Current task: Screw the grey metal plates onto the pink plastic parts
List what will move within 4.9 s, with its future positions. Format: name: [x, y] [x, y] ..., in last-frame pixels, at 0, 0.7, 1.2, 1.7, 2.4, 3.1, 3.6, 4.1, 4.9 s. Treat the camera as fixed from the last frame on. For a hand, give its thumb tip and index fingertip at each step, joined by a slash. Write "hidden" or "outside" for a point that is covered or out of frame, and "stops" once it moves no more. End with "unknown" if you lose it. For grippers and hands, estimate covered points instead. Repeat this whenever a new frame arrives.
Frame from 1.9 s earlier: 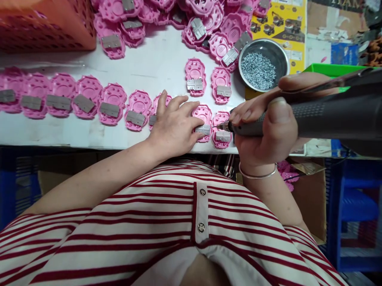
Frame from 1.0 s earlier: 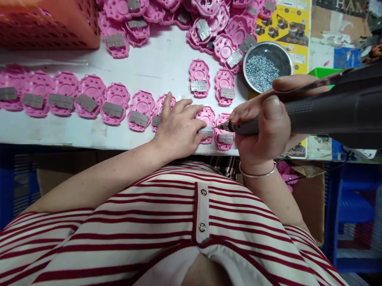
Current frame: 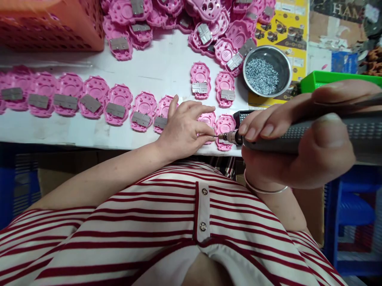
grey electric screwdriver: [310, 135] [305, 117] [304, 115] [306, 115] [301, 110] [365, 152] [361, 159] hidden [311, 144]
left hand: [213, 135]/[214, 136] [211, 137]/[210, 131] [210, 131]/[208, 129] [207, 132]/[207, 131] [208, 131]/[206, 131] [209, 133]/[209, 134] [208, 133]/[209, 132] [219, 144]/[222, 143] [208, 142]/[210, 128]

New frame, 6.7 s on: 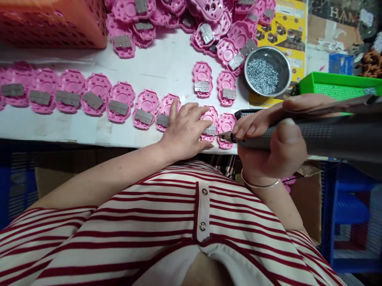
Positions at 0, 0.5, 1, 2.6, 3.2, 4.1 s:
grey electric screwdriver: [313, 135] [302, 124] [301, 118] [327, 160] [303, 136] hidden
left hand: [211, 141]/[213, 127] [210, 139]/[211, 128] [209, 138]/[210, 131] [217, 146]/[218, 139] [210, 140]/[211, 127] [211, 139]/[211, 130]
right hand: [275, 124]/[287, 103] [258, 115]/[265, 98] [244, 121]/[248, 101] unknown

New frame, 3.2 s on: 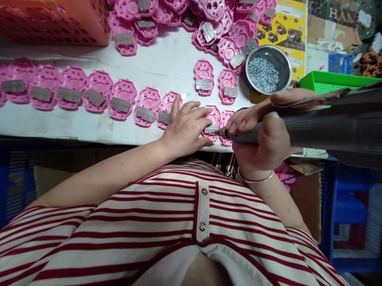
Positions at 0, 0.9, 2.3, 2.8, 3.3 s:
grey electric screwdriver: [307, 129] hidden [328, 130] [321, 122] [315, 114]

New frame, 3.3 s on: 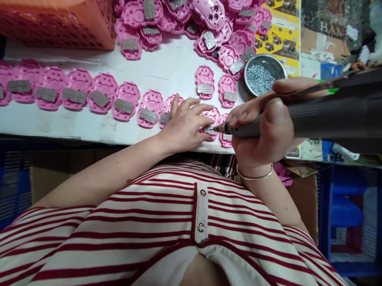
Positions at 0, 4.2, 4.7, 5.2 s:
grey electric screwdriver: [307, 118] hidden [360, 168] [372, 164]
pink plastic part with metal plate: [169, 111] [175, 110] [220, 131] [231, 134]
pink plastic part with metal plate: [150, 109] [151, 100] [210, 120] [232, 123]
left hand: [210, 136]/[215, 128] [179, 130]/[181, 111] [213, 147]/[220, 132] [227, 152]/[227, 128]

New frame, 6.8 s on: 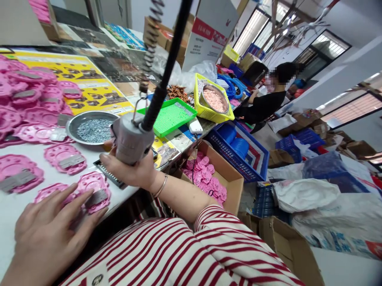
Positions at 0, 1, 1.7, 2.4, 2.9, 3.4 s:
grey electric screwdriver: [131, 137] [82, 176] [100, 170] [107, 151] [102, 146] [101, 141]
pink plastic part with metal plate: [94, 193] [88, 175] [95, 175] stops
pink plastic part with metal plate: [53, 194] [47, 181] stops
left hand: [100, 209]/[93, 186] [113, 186]/[115, 184] [101, 182]/[101, 176] stops
right hand: [89, 157]/[107, 150] [84, 155]/[78, 152] [73, 168]/[84, 145] [84, 157]/[84, 136] [73, 153]/[79, 134] [72, 158]/[72, 139]

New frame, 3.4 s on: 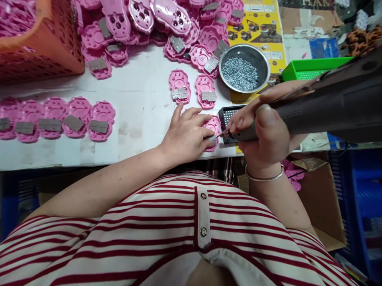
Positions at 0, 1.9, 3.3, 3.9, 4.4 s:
grey electric screwdriver: [307, 114] hidden hidden [361, 147] [367, 154]
left hand: [213, 139]/[214, 136] [218, 148]/[218, 148] [211, 146]/[213, 135] [212, 147]/[213, 138] [213, 148]/[218, 131]

